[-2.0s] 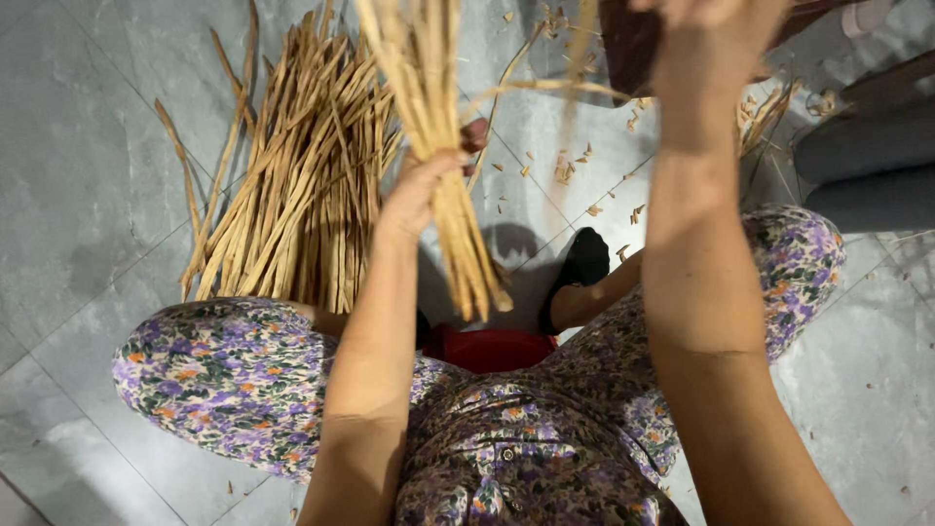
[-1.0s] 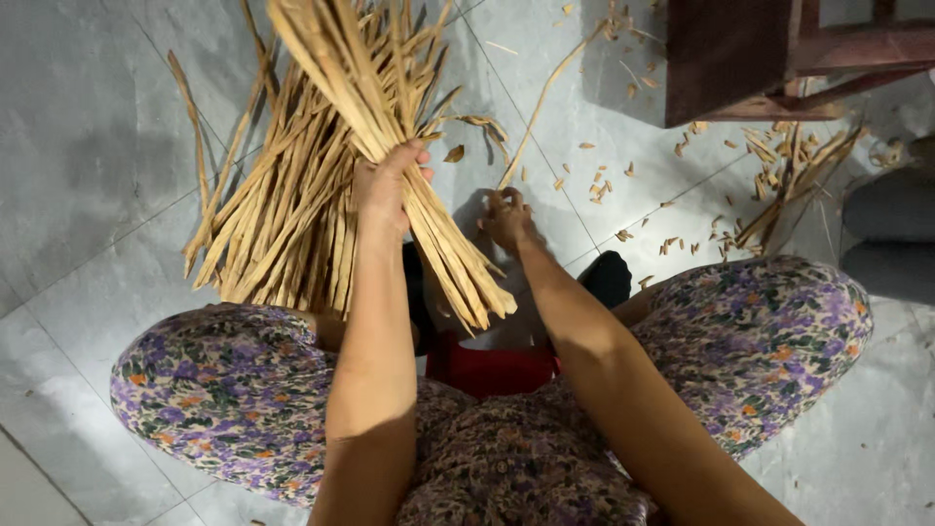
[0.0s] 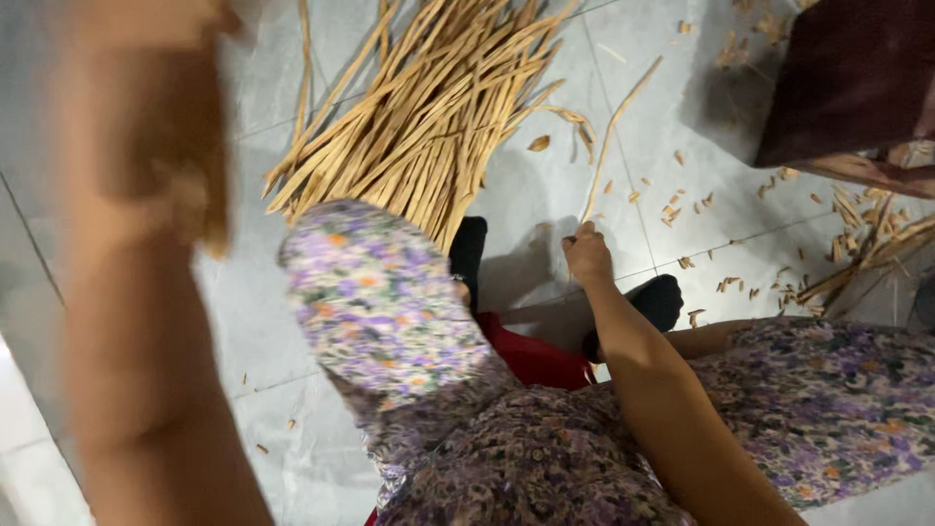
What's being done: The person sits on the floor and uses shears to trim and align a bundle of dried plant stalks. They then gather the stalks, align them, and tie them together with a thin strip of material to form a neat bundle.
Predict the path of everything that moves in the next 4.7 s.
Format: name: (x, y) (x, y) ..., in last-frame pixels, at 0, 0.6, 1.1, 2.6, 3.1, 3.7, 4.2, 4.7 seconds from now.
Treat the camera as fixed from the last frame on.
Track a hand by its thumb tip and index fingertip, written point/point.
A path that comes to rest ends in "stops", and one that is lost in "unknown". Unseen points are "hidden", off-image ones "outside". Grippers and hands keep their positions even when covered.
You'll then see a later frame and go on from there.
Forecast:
large bundle of dried stalks: (424, 117) (418, 117) (415, 120) (496, 23) (676, 168) (599, 354) (646, 309) (652, 274)
thin dried tying strip: (606, 139) (603, 132) (610, 133) (610, 133) (610, 133) (610, 133) (610, 133) (625, 109)
left hand: (301, 38)/outside (426, 200)/(417, 140) (361, 100)/(324, 80) outside (743, 184)/(633, 67) (671, 381)/(646, 250) (686, 303)/(608, 244) (693, 269)/(612, 216)
right hand: (562, 235)/(583, 227) (561, 227)/(582, 222) (452, 176)/(480, 170) (487, 49)/(482, 33) (565, 155)/(560, 129) (623, 358)/(619, 330) (696, 285)/(694, 263) (632, 178)/(640, 165)

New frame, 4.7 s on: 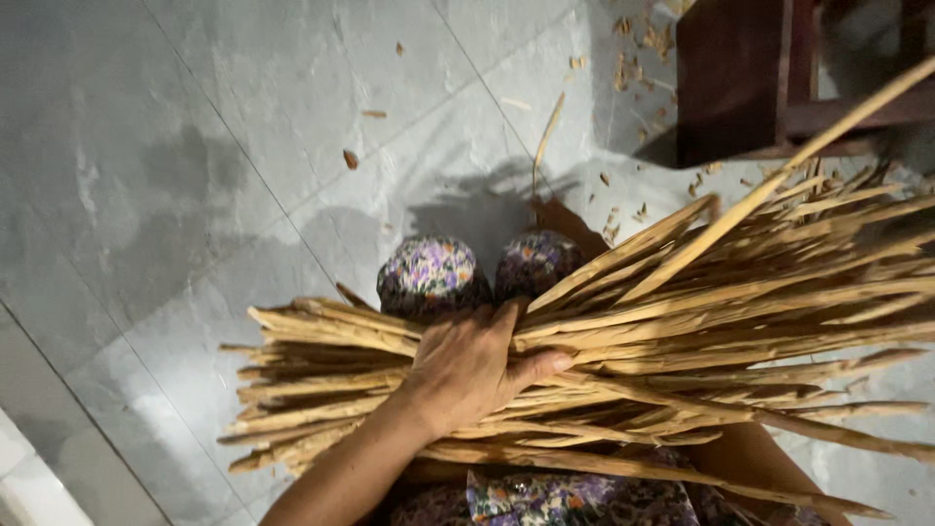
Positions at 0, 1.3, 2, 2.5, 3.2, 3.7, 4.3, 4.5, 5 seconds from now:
large bundle of dried stalks: (548, 358) (538, 375) (547, 363) (538, 373) (530, 352) (543, 335) (547, 359) (555, 352) (565, 375)
thin dried tying strip: (538, 161) (454, 193) (489, 230) (498, 244) (506, 246) (541, 244) (561, 264) (568, 345) (578, 312)
left hand: (566, 360)/(513, 303) (507, 290)/(491, 273) (516, 278)/(503, 294) (521, 286)/(504, 295) (520, 267)/(506, 285) (544, 271)/(535, 294) (573, 293)/(547, 297) (571, 287)/(550, 293) (593, 329)/(575, 320)
right hand: (555, 227)/(562, 210) (637, 402)/(634, 389) (638, 396)/(636, 388) (649, 492)/(650, 472) (592, 431)/(578, 411) (535, 447)/(528, 437) (587, 455)/(584, 430) (574, 466)/(552, 445) (593, 430)/(597, 418)

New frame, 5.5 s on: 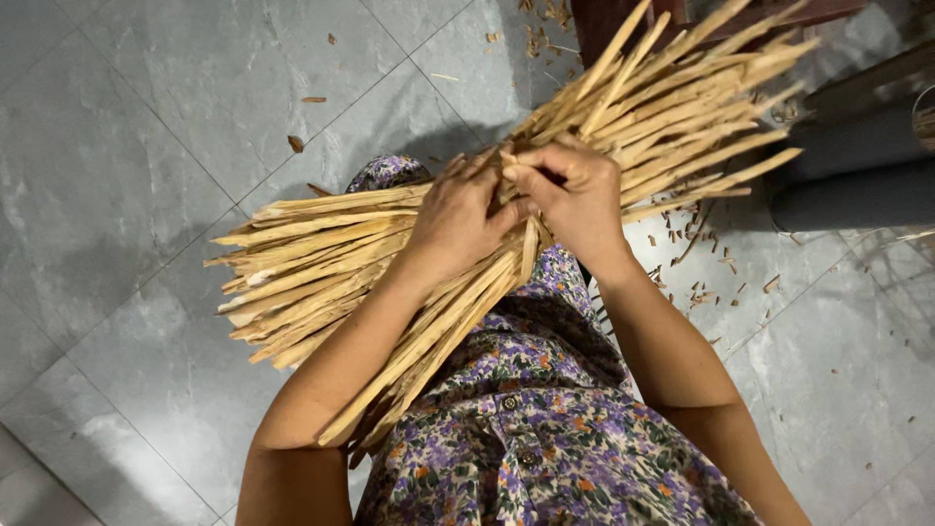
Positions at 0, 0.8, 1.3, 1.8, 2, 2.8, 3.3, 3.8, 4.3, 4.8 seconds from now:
large bundle of dried stalks: (511, 212) (501, 191) (484, 168) (486, 156) (488, 158) (488, 165) (499, 166) (491, 158) (476, 156) (463, 149)
thin dried tying strip: (519, 197) (514, 203) (494, 164) (494, 156) (496, 158) (488, 178) (493, 176) (497, 175) (482, 170) (463, 160)
left hand: (525, 205)/(505, 168) (481, 176)/(491, 165) (482, 114)/(486, 113) (489, 110)/(483, 113) (494, 107)/(489, 109) (474, 141)/(485, 128) (480, 138)/(490, 124) (465, 145)/(486, 123) (474, 137)/(476, 97) (502, 181)/(424, 41)
right hand: (511, 169)/(512, 162) (578, 215)/(590, 207) (479, 259)/(478, 248) (451, 232)/(406, 247) (428, 337)/(371, 291) (594, 200)/(604, 186) (572, 218)/(583, 198) (537, 173)/(543, 44) (475, 164)/(452, 125) (468, 133)/(458, 128)

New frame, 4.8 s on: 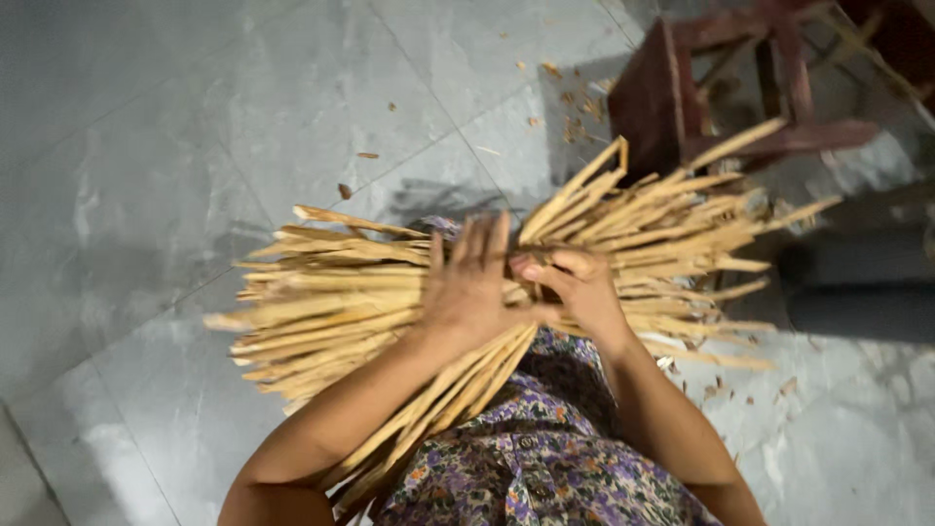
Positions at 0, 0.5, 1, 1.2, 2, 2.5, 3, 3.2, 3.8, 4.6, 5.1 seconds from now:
large bundle of dried stalks: (526, 285) (515, 285) (522, 282) (520, 280) (521, 279) (516, 285) (517, 284) (518, 284) (517, 283) (512, 289) (505, 280)
thin dried tying strip: (524, 292) (510, 281) (518, 270) (519, 272) (521, 279) (516, 285) (514, 283) (516, 280) (508, 280) stops
left hand: (555, 317)/(511, 211) (542, 302)/(513, 261) (522, 283)/(515, 273) (521, 279)/(514, 278) (518, 277)/(518, 269) (508, 281)/(507, 273) (508, 285)/(511, 272) (513, 284)/(508, 276) (517, 296)/(509, 279) (496, 296)/(494, 261) (498, 290)/(500, 262)
right hand: (529, 270)/(522, 264) (511, 274)/(508, 273) (524, 260)/(520, 262) (521, 261)/(514, 255) (537, 267)/(538, 253) (515, 274)/(526, 266) (513, 283)/(519, 284) (517, 265)/(531, 255) (510, 288)/(517, 280) (513, 295)/(526, 276) (508, 277)/(514, 259)

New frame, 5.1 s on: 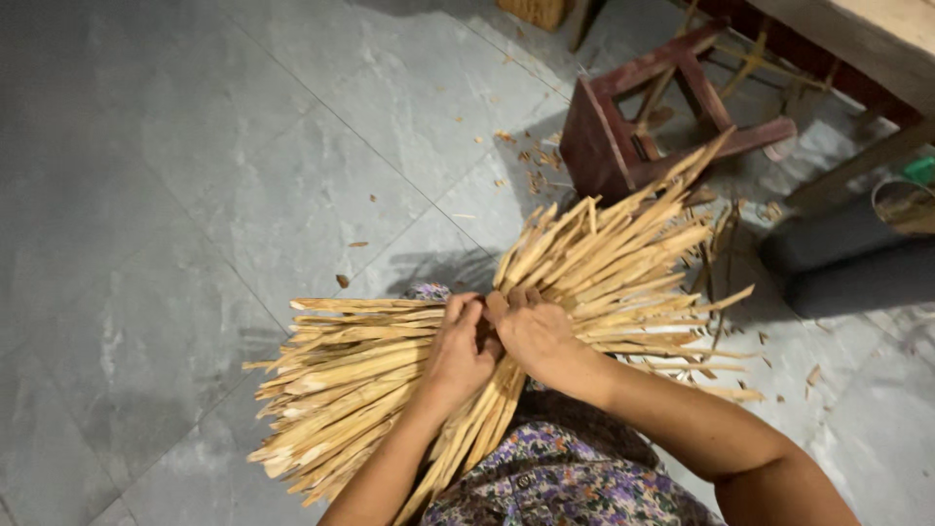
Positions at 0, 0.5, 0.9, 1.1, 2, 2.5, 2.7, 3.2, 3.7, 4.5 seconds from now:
large bundle of dried stalks: (497, 324) (505, 319) (508, 319) (505, 323) (505, 260) (495, 201) (495, 242) (508, 243) (520, 261) (463, 254)
thin dried tying strip: (500, 319) (505, 316) (504, 315) (505, 317) (505, 260) (481, 220) (486, 287) hidden hidden (462, 291)
left hand: (492, 336)/(489, 309) (501, 330)/(493, 316) (505, 325)/(491, 321) (504, 325)/(493, 322) (494, 306)/(469, 220) (493, 245)/(456, 144) (470, 274)/(447, 223) (498, 282)/(455, 192) (516, 302)/(513, 239) (445, 174)/(389, 120)
right hand: (499, 321)/(501, 304) (510, 313)/(506, 298) (511, 314)/(512, 299) (512, 313)/(510, 305) (561, 274)/(548, 243) (528, 226)/(528, 200) (515, 265)/(513, 230) (518, 285)/(517, 236) (525, 279)/(528, 223) (464, 299)/(485, 258)

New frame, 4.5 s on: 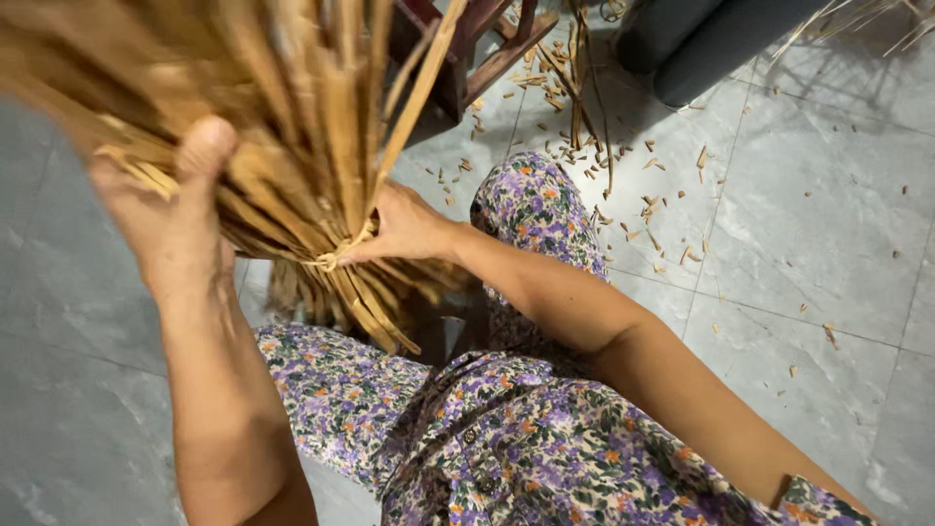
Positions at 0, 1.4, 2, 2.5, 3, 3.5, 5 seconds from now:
large bundle of dried stalks: (307, 219) (166, 127) (78, 205) (63, 211) (66, 222) (52, 239) (143, 167)
thin dried tying strip: (330, 260) (121, 92) (24, 182) (47, 197) (52, 209) (39, 225) (136, 157)
dark red wooden stool: (460, 44) (460, 44) (460, 44) outside outside outside outside
handful of dark stalk scraps: (577, 88) (577, 88) (577, 88) (577, 88) (577, 88) (577, 88) (558, 65)
left hand: (202, 145)/(82, 103) (288, 284)/(279, 223) (227, 271)/(166, 263) (228, 264)/(173, 259) (234, 282)/(184, 281) (231, 288)/(184, 287) (265, 251)/(240, 245)
right hand: (343, 262)/(344, 206) (366, 231)/(373, 172) (448, 77)/(459, 37) (430, 66)/outside (413, 49)/outside outside (562, 106)/(575, 106)

